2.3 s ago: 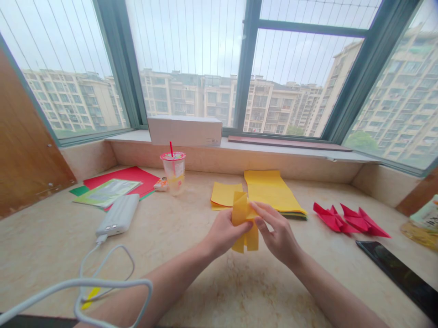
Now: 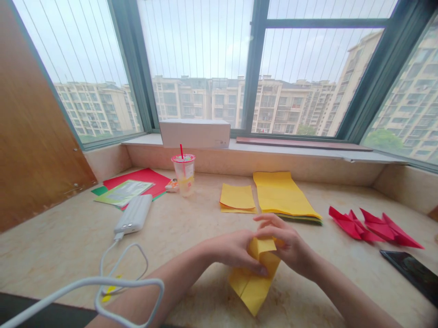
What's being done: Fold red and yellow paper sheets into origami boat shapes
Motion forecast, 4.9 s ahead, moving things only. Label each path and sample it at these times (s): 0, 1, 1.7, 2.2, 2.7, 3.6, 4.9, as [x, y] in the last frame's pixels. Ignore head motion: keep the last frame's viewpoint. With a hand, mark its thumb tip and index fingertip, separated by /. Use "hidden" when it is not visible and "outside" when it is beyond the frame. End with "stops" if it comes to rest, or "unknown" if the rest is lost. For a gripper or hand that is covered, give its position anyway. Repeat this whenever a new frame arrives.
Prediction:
partly folded yellow origami paper: [256, 273] [261, 248] [257, 245] [267, 245] [271, 236] [269, 234] [266, 227]
left hand: [270, 280]/[279, 262] [274, 231]/[272, 240] [261, 218]/[265, 233] [265, 223]/[268, 218] [270, 232]/[269, 227] [269, 228]/[270, 238] [265, 220]/[268, 215]
right hand: [264, 242]/[257, 240] [271, 226]/[264, 229] [266, 230]/[255, 224] [270, 228]/[257, 228] [273, 221]/[271, 206] [269, 224]/[266, 219] [268, 221]/[262, 220]

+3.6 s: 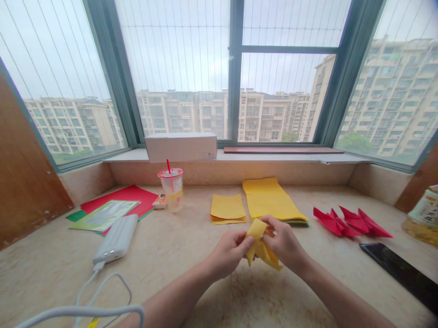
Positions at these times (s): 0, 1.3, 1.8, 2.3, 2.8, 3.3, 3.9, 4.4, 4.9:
partly folded yellow origami paper: [260, 243] [257, 237] [261, 238] [244, 236] [246, 241] [246, 238] [247, 236] [248, 239] [259, 237]
left hand: [259, 237]/[261, 247] [254, 230]/[258, 224] [253, 231]/[252, 225] [240, 220]/[237, 214] [249, 233]/[247, 232] [247, 231]/[239, 230] [250, 229]/[237, 224] [252, 231]/[238, 213] [253, 233]/[250, 232]
right hand: [259, 233]/[257, 228] [258, 231]/[253, 230] [266, 219]/[260, 222] [263, 218]/[260, 223] [260, 222]/[261, 230] [258, 230]/[262, 236] [261, 227]/[256, 223] [257, 225]/[258, 216] [260, 223]/[260, 222]

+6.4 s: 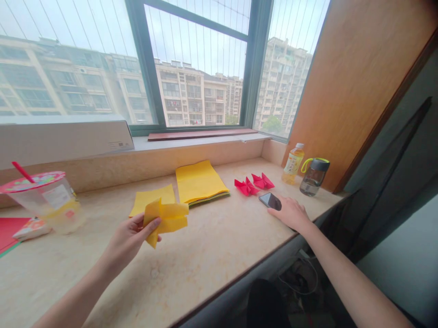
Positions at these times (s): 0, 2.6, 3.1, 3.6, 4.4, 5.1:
partly folded yellow origami paper: [164, 219] hidden [162, 229] [162, 232] [162, 232] [166, 236]

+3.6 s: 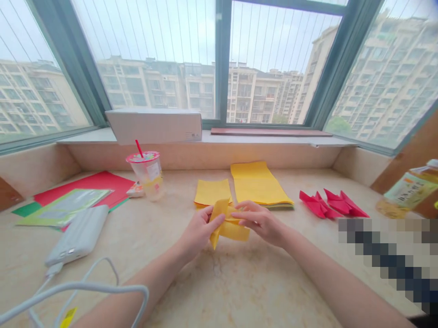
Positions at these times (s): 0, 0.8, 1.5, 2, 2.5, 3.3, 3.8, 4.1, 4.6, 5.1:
partly folded yellow origami paper: [228, 224] [228, 225] [232, 230] [220, 211] [229, 210] [232, 206] [231, 207] [226, 206] [225, 211] [218, 209]
left hand: [229, 216]/[231, 212] [232, 220]/[231, 218] [231, 218]/[230, 224] [219, 204]/[219, 210] [228, 212]/[228, 211] [238, 224]/[228, 210] [234, 218]/[231, 221] [229, 214]/[227, 221] stops
right hand: [242, 223]/[231, 218] [237, 216]/[234, 209] [234, 217]/[235, 207] [228, 231]/[233, 203] [228, 220]/[240, 195] [235, 216]/[251, 187] [234, 218]/[246, 193] [234, 218]/[236, 215] [233, 228]/[227, 228] [239, 215]/[229, 206]

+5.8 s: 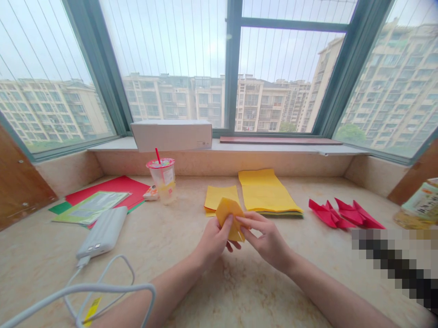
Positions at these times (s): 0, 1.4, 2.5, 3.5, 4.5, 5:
partly folded yellow origami paper: [230, 217] [239, 217] [237, 215] [240, 219] [237, 228] [238, 225]
left hand: [236, 215]/[240, 226] [233, 211]/[230, 210] [229, 212]/[221, 193] [240, 224]/[238, 219] [241, 235]/[241, 241] [239, 229]/[238, 239]
right hand: [242, 228]/[233, 221] [247, 217]/[245, 216] [247, 227]/[237, 216] [247, 220]/[245, 214] [249, 222]/[246, 224] [249, 221]/[245, 222]

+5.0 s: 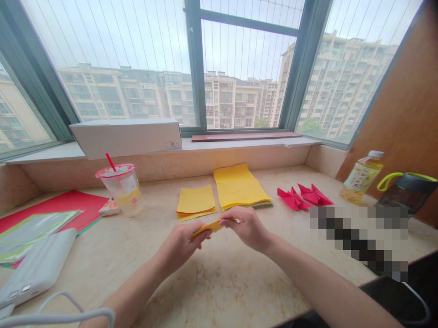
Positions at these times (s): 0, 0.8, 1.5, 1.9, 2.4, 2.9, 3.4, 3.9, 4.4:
partly folded yellow origami paper: [209, 228] [209, 217] [211, 221] [211, 217] [209, 221] [213, 226] [213, 233] stops
left hand: [211, 231]/[211, 242] [201, 220]/[200, 238] [202, 224]/[204, 230] [206, 223]/[206, 211] [207, 221]/[208, 217] [209, 231]/[210, 228] [210, 232]/[212, 234] [210, 234]/[212, 230] [209, 232]/[209, 235]
right hand: [219, 222]/[217, 223] [225, 210]/[223, 220] [223, 209]/[222, 219] [225, 205]/[221, 207] [221, 223]/[218, 219] [220, 227]/[215, 227] [218, 230]/[212, 231] stops

